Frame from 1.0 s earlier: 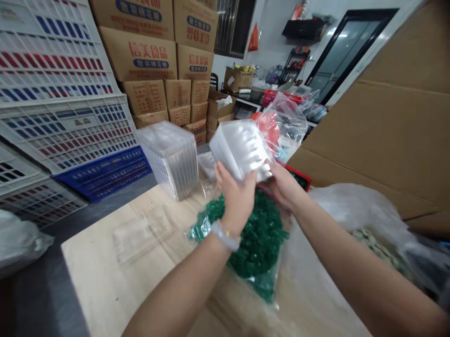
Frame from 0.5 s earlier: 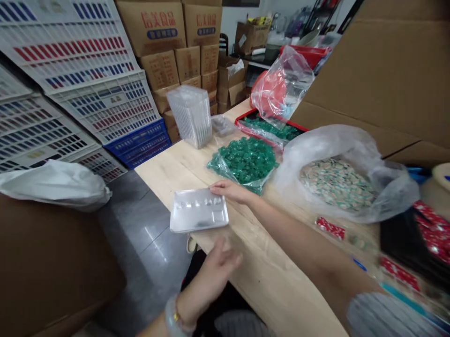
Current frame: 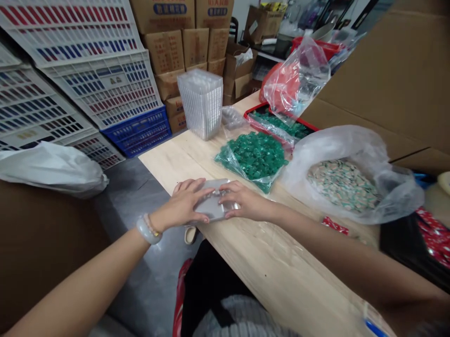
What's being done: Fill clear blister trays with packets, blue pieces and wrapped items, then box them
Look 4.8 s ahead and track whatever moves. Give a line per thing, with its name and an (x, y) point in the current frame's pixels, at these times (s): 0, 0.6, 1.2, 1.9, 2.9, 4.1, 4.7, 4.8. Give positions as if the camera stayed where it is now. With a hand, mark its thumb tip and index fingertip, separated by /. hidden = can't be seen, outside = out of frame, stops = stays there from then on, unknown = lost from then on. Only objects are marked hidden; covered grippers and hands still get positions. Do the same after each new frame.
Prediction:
short stack of clear blister trays: (213, 200) (216, 195) (210, 188) (214, 187) (216, 184) (211, 178) stops
left hand: (211, 222)/(215, 190) (208, 212)/(215, 193) (206, 201)/(206, 204) (210, 193)/(209, 196) (212, 197)/(212, 190) (212, 192)/(219, 168) (211, 187)/(220, 167) (211, 187)/(220, 167)
right hand: (225, 219)/(219, 206) (221, 219)/(220, 205) (220, 203)/(218, 206) (226, 195)/(224, 196) (224, 196)/(225, 199) (223, 186)/(222, 185) stops

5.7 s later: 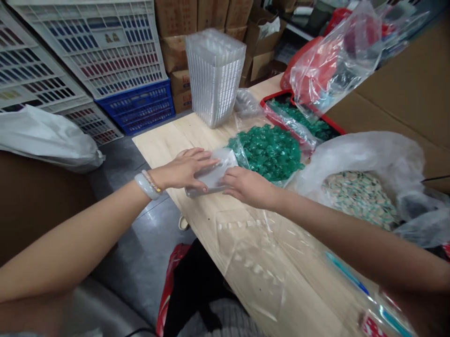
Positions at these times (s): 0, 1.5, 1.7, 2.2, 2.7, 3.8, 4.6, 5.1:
short stack of clear blister trays: (212, 172) (209, 166) (208, 164) (200, 153) (198, 148) stops
single clear blister tray: (257, 279) (257, 279) (257, 279) (257, 279) (271, 295) (292, 270) stops
single clear blister tray: (243, 234) (243, 234) (243, 234) (243, 234) (216, 228) hidden hidden hidden
single clear blister tray: hidden (264, 167) (271, 166) (252, 223) (293, 224) stops
left hand: (208, 191)/(219, 161) (200, 168)/(189, 147) (196, 165)/(190, 161) (186, 141)/(180, 134) (225, 235)/(231, 214) (284, 196)/(283, 196) (290, 168)/(282, 170) (296, 164)/(298, 158)
right hand: (227, 196)/(225, 192) (283, 197)/(277, 200) (268, 195)/(265, 198) (236, 236)/(231, 235) (262, 309)/(265, 279) (323, 202)/(311, 198) (294, 170)/(292, 170) (307, 170)/(306, 167)

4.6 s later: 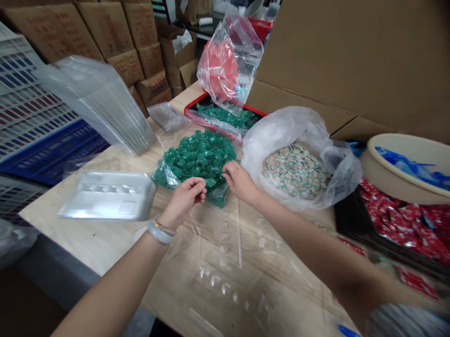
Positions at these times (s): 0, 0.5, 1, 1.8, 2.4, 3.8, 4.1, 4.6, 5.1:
small green piece: hidden (225, 176) (230, 184) (233, 225) hidden (229, 224) stops
small green piece: hidden (215, 175) (221, 196) (224, 216) (227, 232) (241, 243) (240, 247) (241, 250) hidden
left hand: (209, 182)/(205, 185) (217, 173)/(220, 165) (231, 185)/(228, 190) (229, 252)/(233, 243) (231, 237)/(230, 222) (238, 242)/(241, 244) (241, 248)/(240, 253) (240, 246)/(240, 253) (207, 171)/(208, 175)
right hand: (224, 176)/(222, 176) (228, 176)/(229, 170) (232, 190)/(227, 183) (237, 228)/(230, 226) (235, 238)/(227, 231) (248, 251)/(239, 239) (243, 255)/(236, 244) (245, 253)/(239, 245) (272, 114)/(265, 102)

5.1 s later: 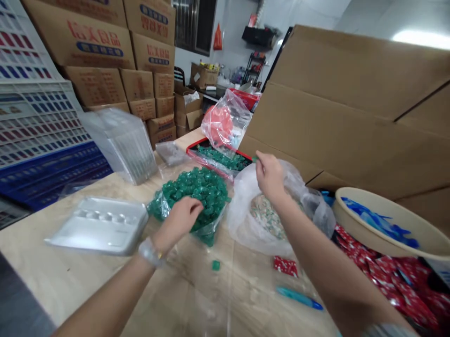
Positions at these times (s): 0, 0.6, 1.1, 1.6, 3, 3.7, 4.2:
left hand: (202, 207)/(203, 211) (203, 188)/(206, 186) (196, 197)/(198, 193) (202, 204)/(205, 198) (214, 204)/(214, 208) (200, 294)/(208, 279) (201, 295)/(208, 277)
right hand: (256, 166)/(252, 157) (213, 194)/(209, 193) (210, 200)/(207, 198) (221, 201)/(217, 197) (229, 215)/(227, 212) (220, 294)/(215, 291) (220, 300)/(214, 294)

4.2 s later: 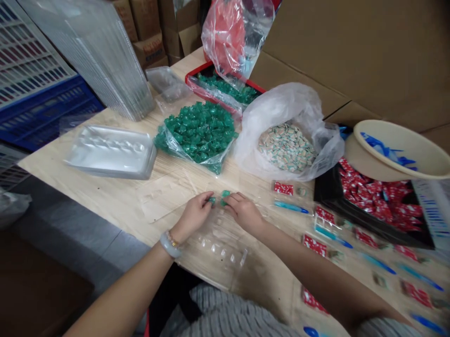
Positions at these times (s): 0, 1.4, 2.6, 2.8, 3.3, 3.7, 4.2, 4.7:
small green piece: (224, 203) hidden (218, 194) stops
small green piece: (212, 199) (224, 202) (217, 204) stops
small green piece: hidden hidden hidden hidden (239, 135) (232, 141) (221, 210) (215, 211)
left hand: (210, 203)/(215, 193) (229, 202)/(230, 205) (205, 182)/(209, 176) (222, 128)/(224, 129) (222, 130)/(226, 128) (232, 137)/(232, 138) (207, 221)/(211, 214) (208, 221)/(212, 213)
right hand: (225, 206)/(221, 203) (232, 209)/(228, 202) (239, 170)/(237, 171) (240, 133)/(235, 133) (242, 138)/(233, 135) (233, 146)/(225, 142) (226, 219)/(218, 211) (221, 217)/(214, 217)

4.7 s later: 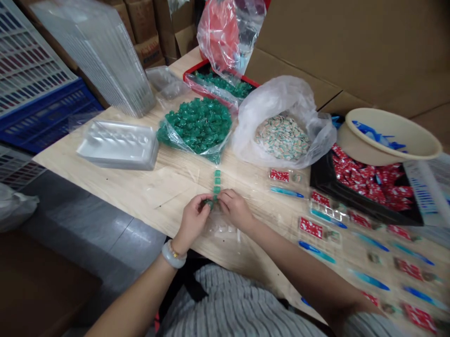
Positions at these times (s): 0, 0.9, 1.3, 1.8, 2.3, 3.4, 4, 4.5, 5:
single clear blister tray: (218, 236) (218, 236) (218, 236) (218, 236) (218, 236) (218, 236) (218, 236) (223, 248) (218, 249)
small green piece: (209, 202) (218, 190) (211, 172) (205, 162) (217, 211) (217, 218) (235, 235) (247, 252) (232, 245)
left hand: (210, 205)/(213, 199) (222, 194)/(224, 197) (217, 182)/(220, 184) (214, 175)/(214, 173) (222, 210)/(216, 220) (220, 218)/(222, 208) (228, 227)/(239, 218) (230, 240)/(236, 235) (224, 241)/(224, 238)
right hand: (222, 202)/(216, 203) (229, 190)/(221, 187) (257, 65)/(255, 67) (236, 111)/(230, 107) (221, 214)/(216, 207) (221, 217)/(222, 217) (236, 230)/(231, 225) (243, 243)/(239, 241) (232, 243)/(227, 236)

